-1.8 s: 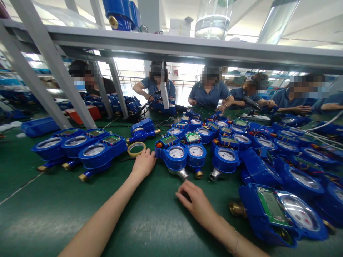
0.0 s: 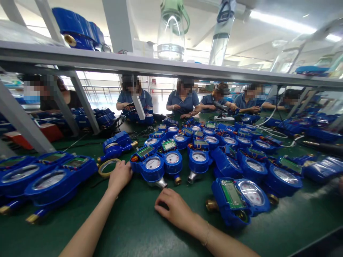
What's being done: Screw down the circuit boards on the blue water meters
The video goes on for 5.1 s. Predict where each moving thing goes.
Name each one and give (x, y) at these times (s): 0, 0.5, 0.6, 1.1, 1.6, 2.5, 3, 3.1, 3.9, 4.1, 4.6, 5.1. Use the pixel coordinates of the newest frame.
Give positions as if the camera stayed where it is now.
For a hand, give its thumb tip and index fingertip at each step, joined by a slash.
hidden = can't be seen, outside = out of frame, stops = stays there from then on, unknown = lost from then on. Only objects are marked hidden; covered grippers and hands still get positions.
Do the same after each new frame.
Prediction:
blue water meter with silver fittings: (199, 159) (199, 159) (199, 159) (199, 159) (200, 158) (200, 154) stops
left hand: (133, 170)/(130, 166) (125, 165)/(123, 160) (126, 164)/(124, 157) (195, 179)/(195, 162) (196, 173)/(202, 158) (196, 169)/(203, 154) (196, 167)/(202, 153) (194, 167)/(202, 153) (195, 172)/(201, 156) (192, 180)/(199, 164) (153, 179)/(148, 164) (155, 182)/(148, 166)
right hand: (157, 209)/(157, 208) (193, 236)/(189, 236) (211, 239)/(206, 237) (237, 220)/(255, 194) (230, 219)/(248, 194) (229, 219)/(246, 193) (229, 219)/(246, 193) stops

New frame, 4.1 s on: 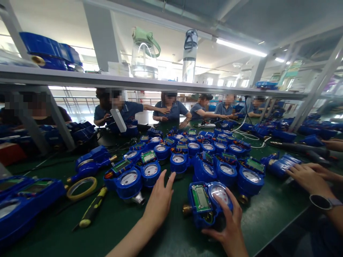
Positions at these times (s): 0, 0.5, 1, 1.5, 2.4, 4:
blue water meter with white dial: (132, 155) (132, 155) (132, 155) (132, 155) (132, 155) (147, 142)
left hand: (170, 189)/(175, 172) (128, 194)/(122, 178) (130, 197)/(122, 180) (129, 196)/(122, 180) (128, 195)/(122, 179) (145, 144)/(143, 143)

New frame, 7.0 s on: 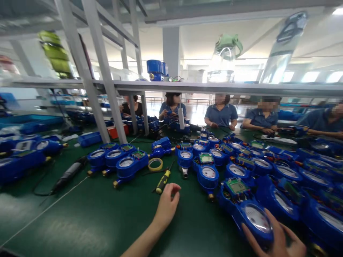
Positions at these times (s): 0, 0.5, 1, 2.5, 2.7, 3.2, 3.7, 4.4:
blue water meter with brass fittings: (131, 164) (131, 164) (134, 166) (166, 223) (166, 221) (165, 222) (166, 224) (166, 227)
left hand: (180, 191)/(181, 189) (112, 167)/(110, 166) (129, 161)/(131, 162) (143, 198)/(148, 202) (156, 179)/(155, 177) (165, 180)/(166, 173) (165, 181)/(165, 174) (163, 203)/(169, 197)

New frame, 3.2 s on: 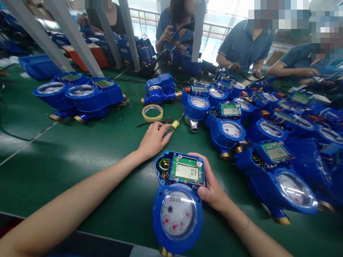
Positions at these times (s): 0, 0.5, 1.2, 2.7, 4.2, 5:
blue water meter with brass fittings: (179, 200) (180, 200) (182, 208) (188, 221) (183, 209) (201, 225)
left hand: (171, 134)/(171, 126) (171, 135)/(170, 126) (177, 181)/(189, 174) (195, 202)/(204, 196) (171, 179)/(168, 151) (194, 205)/(177, 166)
right hand: (201, 191)/(191, 156) (201, 193)/(191, 156) (203, 206)/(192, 156) (198, 202)/(195, 159) (201, 202)/(195, 159) (207, 209)/(195, 160)

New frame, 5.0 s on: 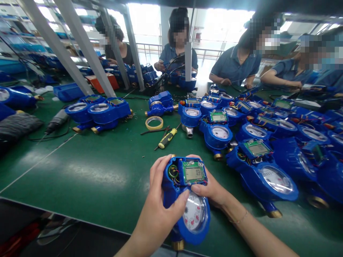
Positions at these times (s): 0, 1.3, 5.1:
blue water meter with brass fittings: (188, 200) (176, 196) (175, 201)
left hand: (184, 188)/(170, 158) (173, 139)/(170, 132) unknown
right hand: (193, 189)/(186, 156) (191, 197)/(185, 160) (186, 206)/(192, 163)

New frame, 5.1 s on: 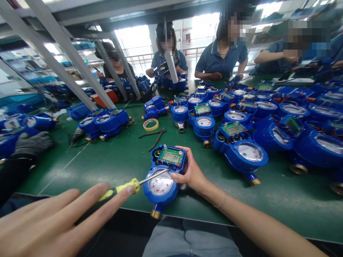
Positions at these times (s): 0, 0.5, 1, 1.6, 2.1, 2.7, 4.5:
blue water meter with brass fittings: (163, 176) (162, 177) (163, 176) (165, 172) (167, 163) (166, 164) (168, 161)
yellow and black screwdriver: hidden hidden (123, 165) (145, 155) (146, 158) (146, 158) (133, 159)
right hand: (170, 178)/(177, 148) (170, 176)/(177, 148) (171, 175)/(173, 147) (174, 171)/(171, 145) (176, 170)/(172, 145) (175, 170)/(172, 145) (178, 167)/(174, 144)

